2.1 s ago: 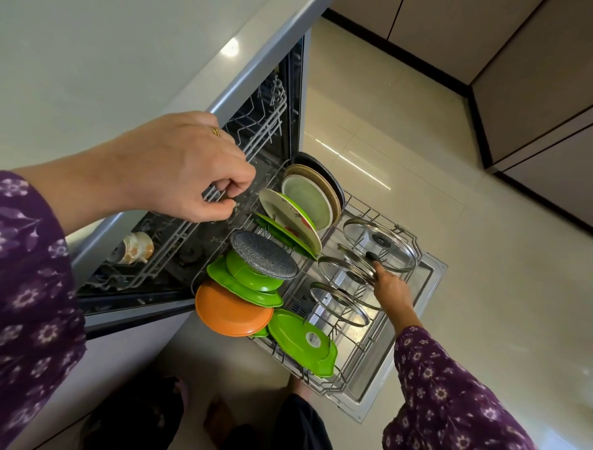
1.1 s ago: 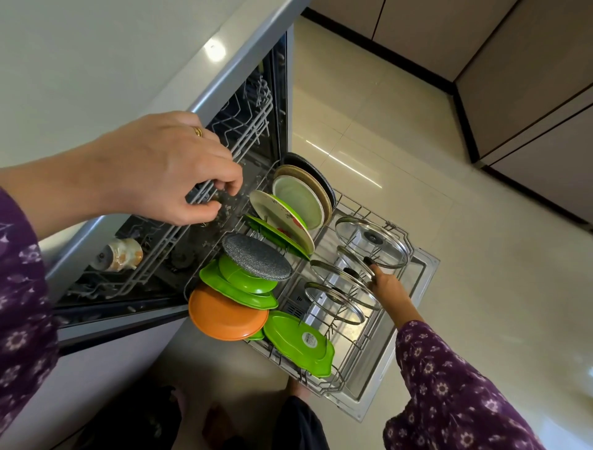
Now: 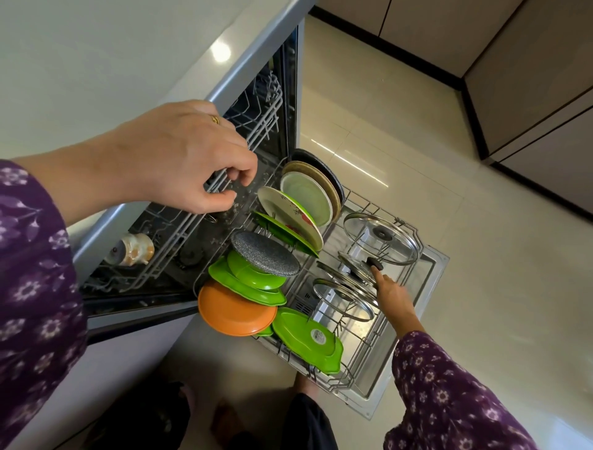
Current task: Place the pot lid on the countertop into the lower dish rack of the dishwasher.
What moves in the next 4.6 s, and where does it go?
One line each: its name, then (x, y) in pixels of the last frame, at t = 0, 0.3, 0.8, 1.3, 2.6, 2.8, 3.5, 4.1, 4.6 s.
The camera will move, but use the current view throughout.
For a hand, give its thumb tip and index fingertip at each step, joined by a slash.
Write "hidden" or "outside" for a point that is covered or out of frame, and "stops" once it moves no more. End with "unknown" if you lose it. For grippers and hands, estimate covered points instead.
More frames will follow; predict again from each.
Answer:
small glass pot lid with black knob: (359, 269) (361, 267) (363, 267) (358, 266) (363, 249) (364, 249) (362, 251) (362, 256) (367, 259)
right hand: (382, 289)/(377, 262) (382, 285)/(377, 261) (383, 284)/(375, 265) (378, 279)/(372, 269) (382, 265)/(381, 249) (384, 260)/(382, 250) (381, 261)/(379, 247) (383, 266)/(379, 249) (389, 269)/(384, 252)

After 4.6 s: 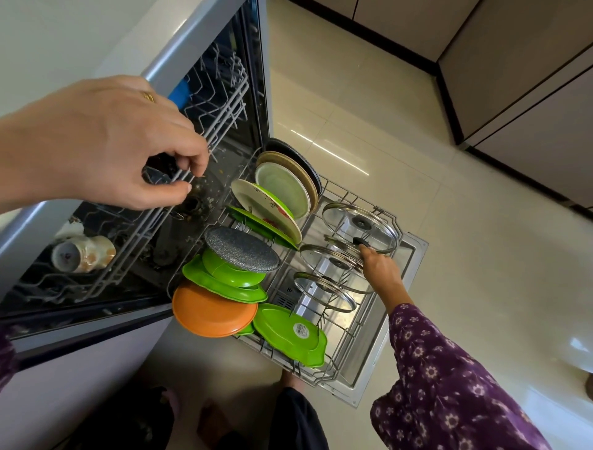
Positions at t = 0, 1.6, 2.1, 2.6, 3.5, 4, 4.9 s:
small glass pot lid with black knob: (347, 250) (347, 251) (350, 246) (352, 242) (350, 234) (349, 236) (338, 239)
left hand: (195, 187)/(204, 178) (185, 194)/(192, 183) (189, 191)/(195, 180) (199, 189)/(194, 184) (188, 199)/(196, 180) (192, 193)/(198, 177) (196, 195)/(201, 180)

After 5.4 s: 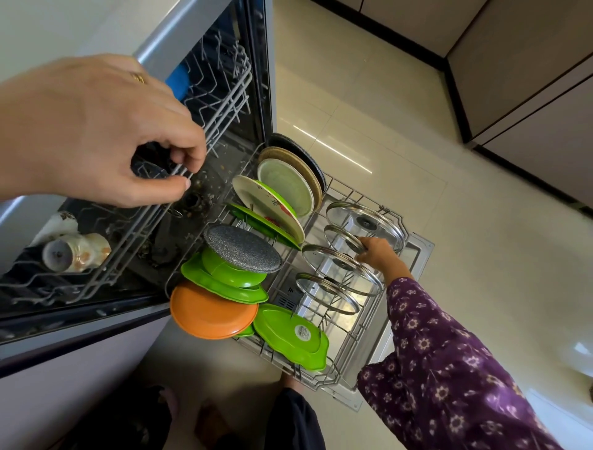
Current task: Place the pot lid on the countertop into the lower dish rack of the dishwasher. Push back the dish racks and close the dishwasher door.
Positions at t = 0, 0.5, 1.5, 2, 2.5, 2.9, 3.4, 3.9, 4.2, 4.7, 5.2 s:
stainless steel dishwasher door: (346, 316) (346, 316) (346, 316) (346, 316) (346, 316) (346, 316) (346, 316) (346, 316) (346, 316) (346, 316) (334, 291)
left hand: (198, 189)/(199, 181) (185, 177)/(179, 175) (319, 280)/(313, 275) (362, 357)/(357, 354) (338, 341)/(336, 341) (289, 310)/(287, 309) (234, 272)/(233, 274) (203, 247)/(201, 247) (206, 249)/(204, 249) (288, 276)/(294, 276) (395, 335)/(412, 343)
right hand: (358, 259)/(357, 244) (365, 254)/(368, 242) (392, 302)/(394, 311) (379, 312)/(377, 313) (357, 296)/(358, 304) (311, 269)/(316, 276) (254, 236)/(258, 238) (215, 216)/(221, 213) (213, 213)/(220, 210) (293, 264)/(300, 270) (394, 308)/(402, 321)

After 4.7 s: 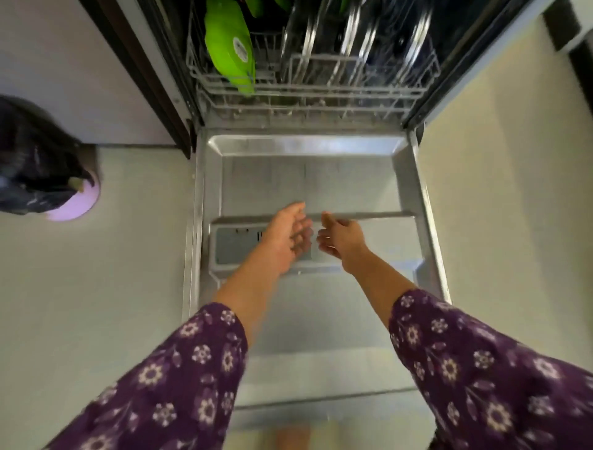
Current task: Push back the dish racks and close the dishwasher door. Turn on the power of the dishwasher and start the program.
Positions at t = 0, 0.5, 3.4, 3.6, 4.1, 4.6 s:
stainless steel dishwasher door: (315, 269) (314, 241) hidden hidden hidden hidden
left hand: (305, 207)/(310, 217) (322, 431)/outside unknown
right hand: (322, 214)/(319, 228) (355, 404)/(344, 430) unknown

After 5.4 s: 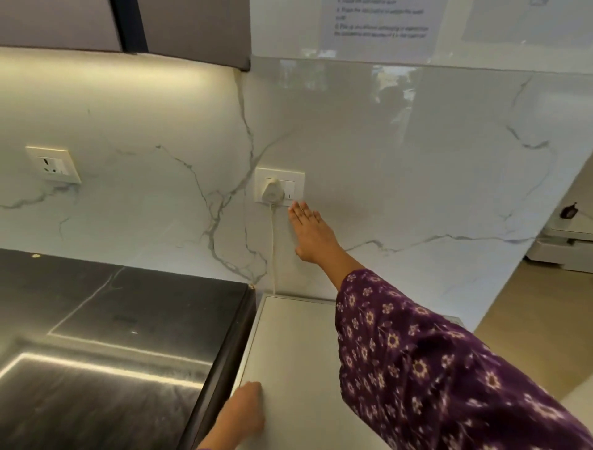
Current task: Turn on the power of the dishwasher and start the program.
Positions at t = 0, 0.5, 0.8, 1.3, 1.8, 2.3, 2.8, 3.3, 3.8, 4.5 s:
left hand: (262, 405)/(264, 385) (251, 390)/(261, 378) (254, 398)/(259, 380) outside outside outside outside outside outside outside
right hand: (299, 242)/(295, 203) (297, 239)/(286, 199) (300, 262)/(286, 225) outside/(294, 437) outside outside outside outside outside outside

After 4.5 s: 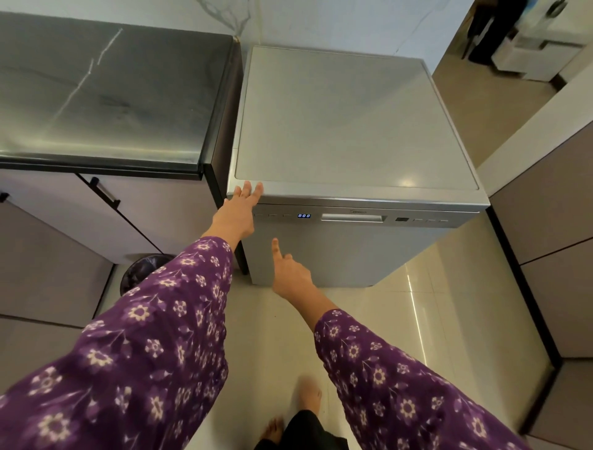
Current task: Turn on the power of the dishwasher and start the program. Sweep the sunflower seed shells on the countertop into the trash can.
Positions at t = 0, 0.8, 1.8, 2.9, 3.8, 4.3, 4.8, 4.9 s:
left hand: (239, 220)/(257, 178) (237, 220)/(257, 179) (149, 203)/(151, 207) outside outside outside outside outside
right hand: (282, 279)/(276, 236) (292, 362)/(290, 351) (232, 244)/(228, 236) outside outside outside outside outside

